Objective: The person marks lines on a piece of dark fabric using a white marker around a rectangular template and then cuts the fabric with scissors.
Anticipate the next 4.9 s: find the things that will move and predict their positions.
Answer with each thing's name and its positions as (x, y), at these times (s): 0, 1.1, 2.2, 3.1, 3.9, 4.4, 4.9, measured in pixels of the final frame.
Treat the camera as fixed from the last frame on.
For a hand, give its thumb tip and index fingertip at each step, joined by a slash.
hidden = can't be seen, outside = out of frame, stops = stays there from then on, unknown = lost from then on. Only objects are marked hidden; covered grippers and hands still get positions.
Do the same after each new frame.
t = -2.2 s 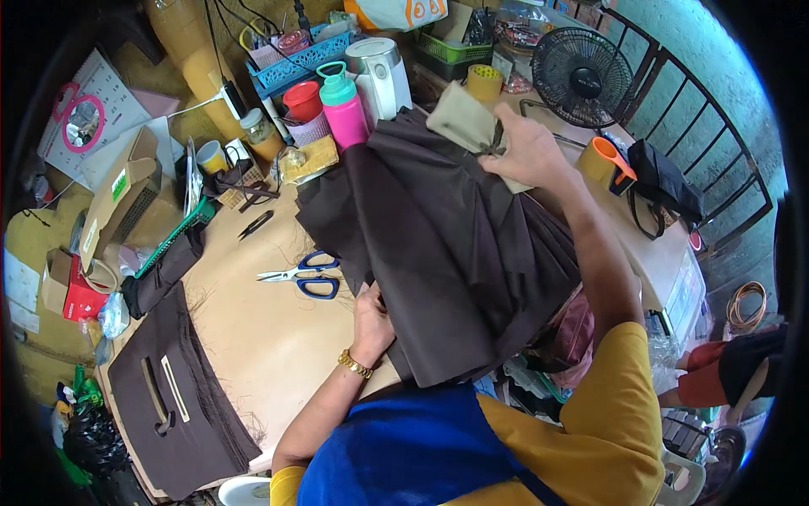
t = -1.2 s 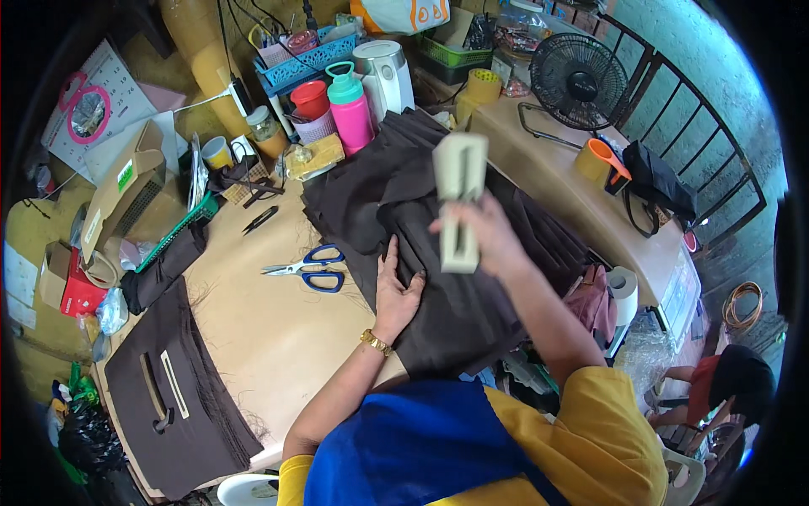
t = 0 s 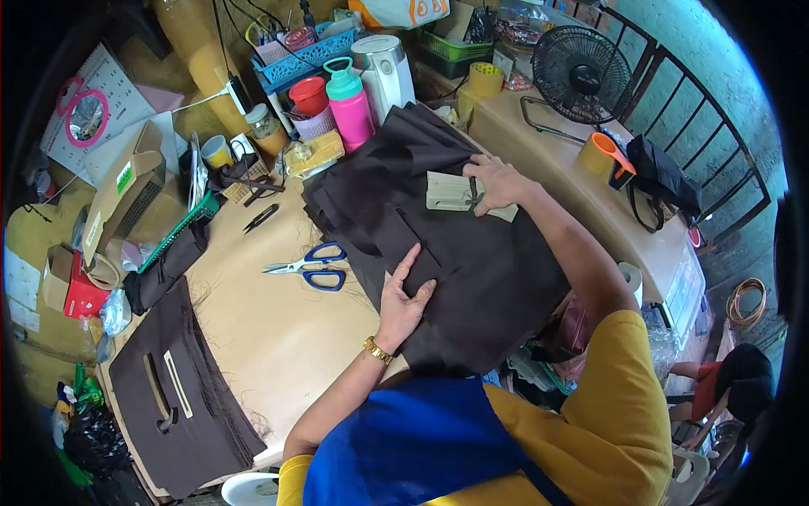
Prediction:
dark fabric sheet with beige rectangular frame: (178, 390) (178, 390) (173, 416) (166, 409) (268, 330) (182, 417) (74, 340)
left hand: (437, 287)/(417, 244) (421, 299)/(389, 249) (177, 411)/(182, 416) (169, 400)/(155, 394) (168, 392)/(147, 386) (195, 391)/(175, 325) unknown
right hand: (479, 210)/(467, 177) (441, 276)/(427, 228) (211, 406)/(205, 403) (182, 399)/(189, 394) (384, 177)/(393, 130) (185, 361)/(189, 341) (58, 221)/(51, 206)

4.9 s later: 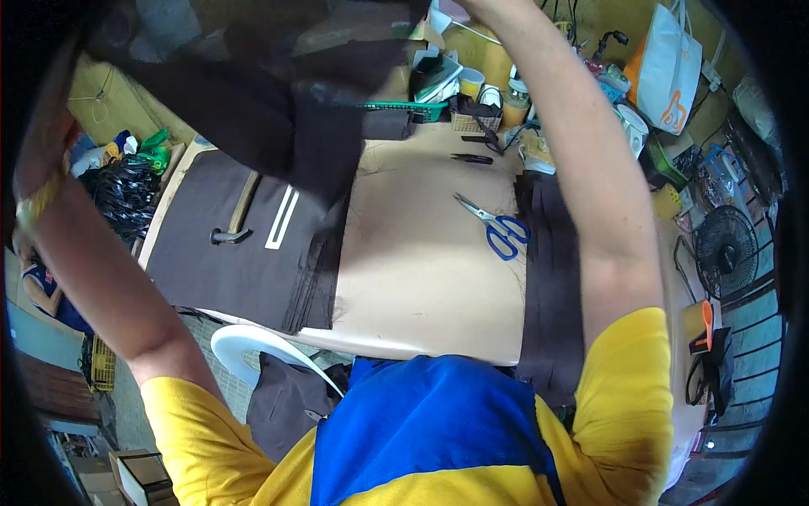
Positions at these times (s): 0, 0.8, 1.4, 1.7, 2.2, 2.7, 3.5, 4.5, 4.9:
dark fabric sheet with beige rectangular frame: (272, 82) (359, 253) (376, 298) (418, 270) (419, 269) (425, 257) (412, 300) (399, 261) (402, 268)
left hand: outside (396, 211)/(388, 198) (367, 194)/(388, 128) (413, 223)/(431, 197) (390, 225)/(411, 202) (394, 220)/(377, 188) (444, 273)/(433, 219) (402, 245)/(392, 225) (420, 251)/(403, 223)
right hand: outside (453, 297)/(452, 288) (474, 356)/(471, 347) (524, 306)/(518, 291) (500, 226)/(492, 197) (473, 217)/(490, 180) (448, 264)/(447, 226) (450, 243)/(450, 225) (446, 249)/(447, 229)

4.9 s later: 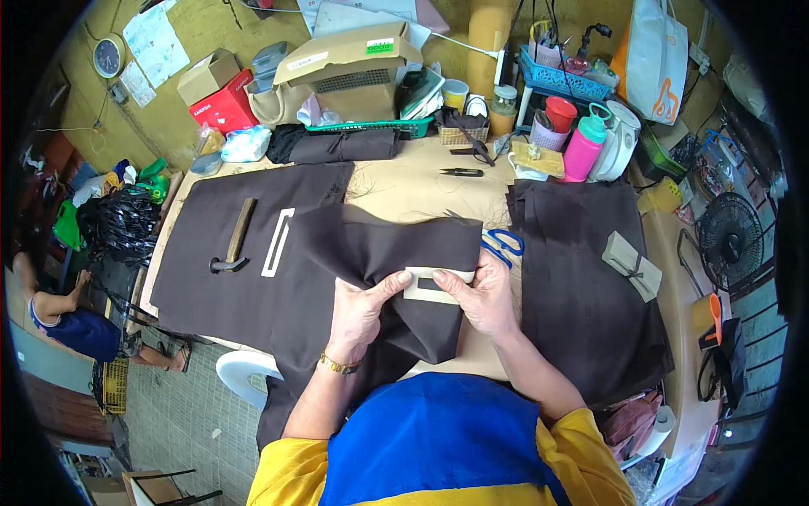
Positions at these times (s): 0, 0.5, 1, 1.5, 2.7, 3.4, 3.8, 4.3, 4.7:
dark fabric sheet with beige rectangular frame: (386, 297) (386, 317) (390, 320) (389, 322) (375, 303) (392, 323) (394, 330) (397, 330) (387, 325)
left hand: (410, 276)/(393, 246) (408, 289)/(397, 262) (415, 303)/(403, 260) (420, 304)/(409, 263) (373, 286)/(355, 255) (408, 308)/(386, 267) (418, 309)/(403, 277) (415, 304)/(396, 274) (397, 303)/(383, 277)
right hand: (436, 272)/(438, 251) (431, 284)/(428, 272) (436, 281)/(435, 271) (434, 279)/(434, 268) (459, 305)/(460, 275) (444, 299)/(438, 286) (426, 303)/(430, 275) (430, 296)/(433, 279) (436, 297)/(444, 293)

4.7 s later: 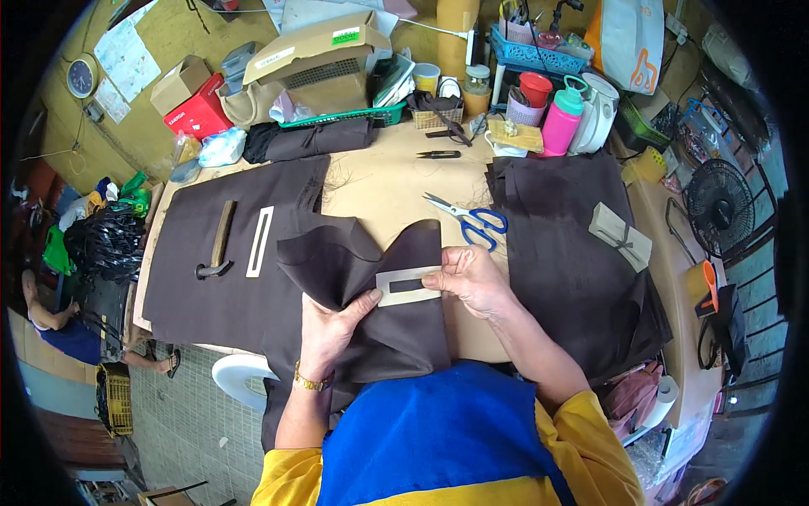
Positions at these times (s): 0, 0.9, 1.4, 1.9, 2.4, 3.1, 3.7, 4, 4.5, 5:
dark fabric sheet with beige rectangular frame: (373, 314) (264, 281) (327, 284) (324, 282) (308, 299) (277, 286) (294, 292) (298, 292) stops
blue-handled scissors: (466, 218) (463, 218) (440, 234) (433, 235) (416, 239) (419, 314) (389, 318) stops
left hand: (380, 290)/(364, 266) (225, 251)/(224, 203) (338, 246)/(330, 209) (416, 382)/(419, 355) (370, 270)/(385, 261) (312, 252)/(319, 236) (343, 267)/(358, 259) (347, 269)/(361, 257) stops
right hand: (420, 282)/(428, 277) (472, 228)/(483, 212) (430, 266)/(412, 245) (403, 258)/(403, 244) (380, 271)/(384, 248) (423, 333)/(416, 325) (402, 352)/(394, 333) (398, 347)/(396, 336) (396, 342)/(402, 339) (392, 340)/(408, 345)

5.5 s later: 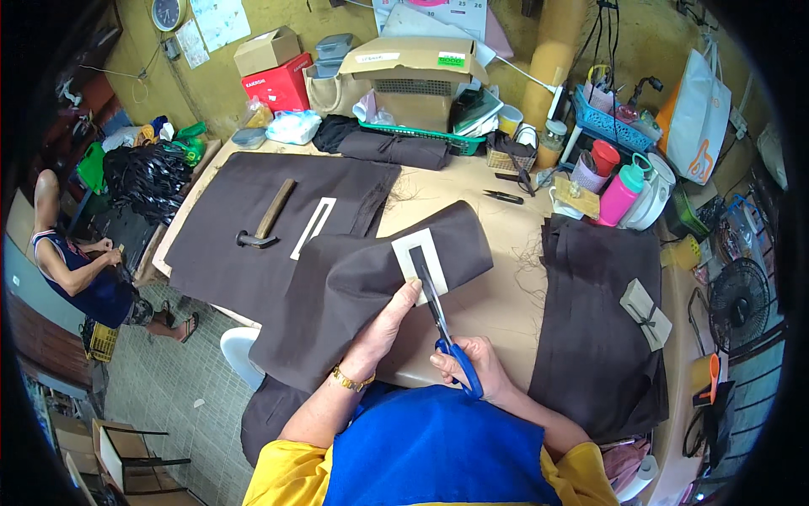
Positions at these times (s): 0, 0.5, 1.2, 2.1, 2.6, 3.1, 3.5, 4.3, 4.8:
dark fabric sheet with beige rectangular frame: (351, 291) (356, 299) (357, 304) (356, 307) (356, 306) (357, 306) (354, 309) (399, 342) (417, 305)
blue-handled scissors: (446, 338) (447, 334) (448, 334) (452, 336) (451, 333) (450, 332) (450, 333) (524, 298) (527, 296)
left hand: (414, 284)/(422, 275) (420, 294)/(433, 295) (423, 297)/(438, 306) (428, 300)/(443, 302) (429, 297)/(442, 300) (430, 297)/(443, 301) (419, 287)/(433, 287) (423, 286)/(424, 287) (404, 280)/(391, 273)
right hand: (429, 358)/(439, 367) (433, 353)/(440, 364) (432, 352)/(439, 362) (433, 350)/(447, 366) (433, 349)/(447, 365) (434, 351)/(444, 364) (442, 364)/(446, 361) (488, 334)/(490, 308) (498, 317)/(512, 312)

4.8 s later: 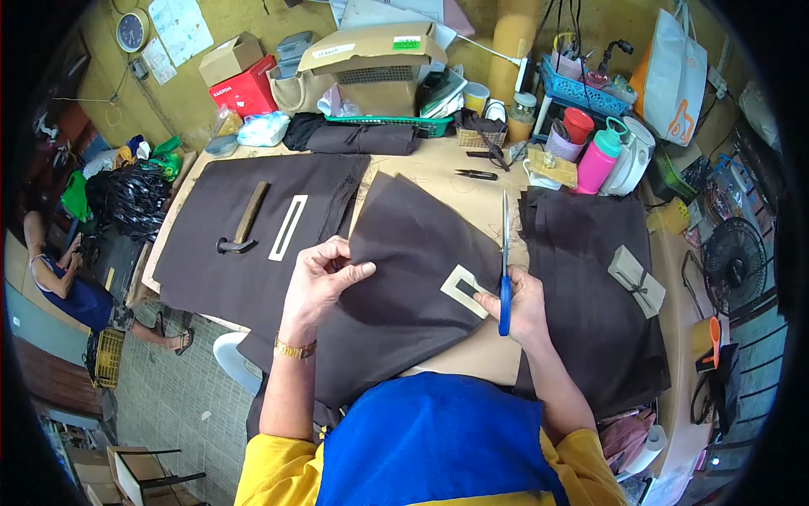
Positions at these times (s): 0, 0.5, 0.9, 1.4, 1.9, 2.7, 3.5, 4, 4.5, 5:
dark fabric sheet with beige rectangular frame: (392, 291) (395, 300) (382, 302) (394, 314) (359, 295) (360, 296) (356, 298) (354, 298) (357, 296) (385, 294)
blue-handled scissors: (506, 272) (495, 270) (505, 270) (475, 264) (506, 287) (457, 344) (439, 338) (435, 336) stops
left hand: (374, 267)/(361, 262) (417, 281)/(405, 263) (413, 280)/(399, 253) (414, 321)/(424, 299) (375, 290)/(364, 268) (387, 291)/(376, 265) (391, 299)/(383, 273) stops
right hand: (478, 296)/(492, 290) (462, 299)/(470, 283) (478, 288)/(490, 271) (454, 306)/(454, 278) (485, 314)/(486, 302) (455, 371)/(462, 374) (433, 367)/(436, 367) (424, 365)/(437, 367) (424, 362)/(438, 369) (425, 369)/(429, 360)

